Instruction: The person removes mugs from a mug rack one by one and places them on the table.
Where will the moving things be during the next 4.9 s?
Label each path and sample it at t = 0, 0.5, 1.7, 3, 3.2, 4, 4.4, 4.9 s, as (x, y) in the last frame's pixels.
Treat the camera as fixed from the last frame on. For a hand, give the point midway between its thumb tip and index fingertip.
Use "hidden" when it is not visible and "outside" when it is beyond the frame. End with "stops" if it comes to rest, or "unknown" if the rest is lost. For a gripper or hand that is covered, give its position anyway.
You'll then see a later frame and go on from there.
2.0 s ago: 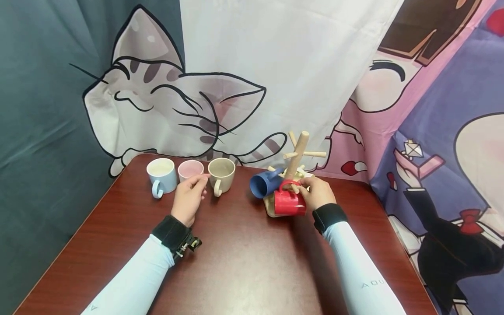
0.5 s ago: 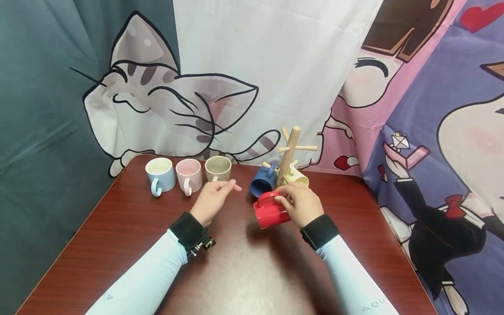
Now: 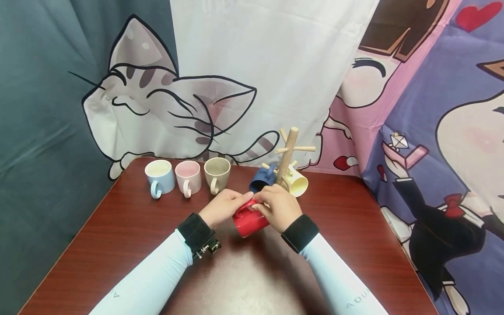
red mug: (250, 220) (252, 218) (208, 172) (162, 187) (158, 191) (149, 202) (146, 205) (144, 208)
left hand: (245, 203) (245, 204) (198, 185) (152, 203) (148, 206) (136, 214) (135, 215) (131, 219)
right hand: (247, 205) (244, 204) (268, 194) (278, 195) stops

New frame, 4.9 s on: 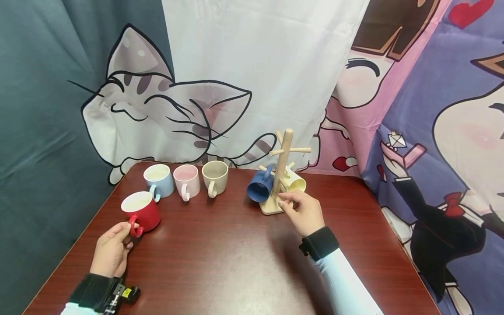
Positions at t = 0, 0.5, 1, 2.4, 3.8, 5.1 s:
dark blue mug: (261, 186) (261, 186) (261, 186) (261, 186) (261, 186) (264, 198)
left hand: (128, 223) (127, 228) (123, 212) (184, 195) (193, 200) (193, 205)
right hand: (273, 199) (273, 200) (277, 197) (279, 134) (293, 152) (270, 188)

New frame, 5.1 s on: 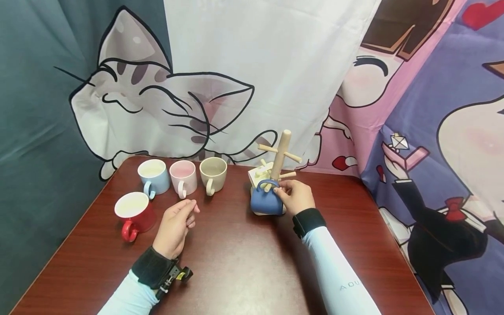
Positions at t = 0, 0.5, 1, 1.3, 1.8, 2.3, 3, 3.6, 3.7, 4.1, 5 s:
dark blue mug: (267, 200) (266, 200) (262, 210) (251, 224) (237, 240) (241, 240) (229, 197) (200, 196) (196, 197) (183, 203) (174, 210)
left hand: (191, 205) (189, 206) (197, 209) (214, 214) (232, 223) (237, 229) (216, 212) (189, 210) (185, 210) (173, 215) (165, 221)
right hand: (270, 188) (271, 187) (265, 196) (251, 209) (234, 222) (234, 225) (253, 205) (273, 196) stops

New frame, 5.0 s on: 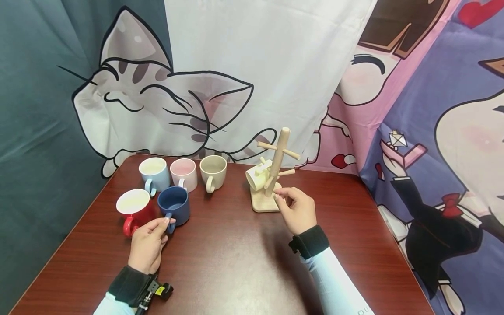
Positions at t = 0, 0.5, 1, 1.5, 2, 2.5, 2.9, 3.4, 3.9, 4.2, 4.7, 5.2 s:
pale yellow mug: (258, 177) (258, 177) (258, 177) (258, 177) (258, 177) (258, 177) (258, 177) (258, 177) (258, 177) (258, 177) (258, 177) (246, 190)
left hand: (166, 218) (165, 220) (156, 219) (169, 200) (185, 196) (187, 198) (188, 200) (191, 202) (195, 204) stops
right hand: (269, 194) (268, 194) (268, 194) (261, 186) (257, 184) (267, 162) (278, 133) (278, 133) (279, 135) (282, 136) (280, 177) (265, 188)

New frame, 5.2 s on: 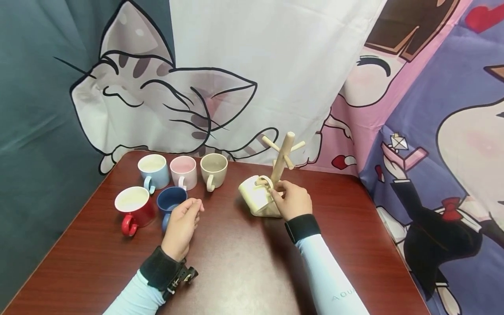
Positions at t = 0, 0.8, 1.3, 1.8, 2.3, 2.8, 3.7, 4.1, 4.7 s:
pale yellow mug: (256, 193) (254, 190) (253, 190) (244, 190) (239, 194) (235, 200) (232, 185) (222, 183) (221, 191)
left hand: (196, 205) (195, 208) (195, 208) (202, 204) (218, 205) (226, 199) (224, 205) (216, 203) (213, 207)
right hand: (267, 188) (263, 190) (261, 192) (254, 194) (246, 201) (236, 211) (254, 198) (293, 180) (291, 181)

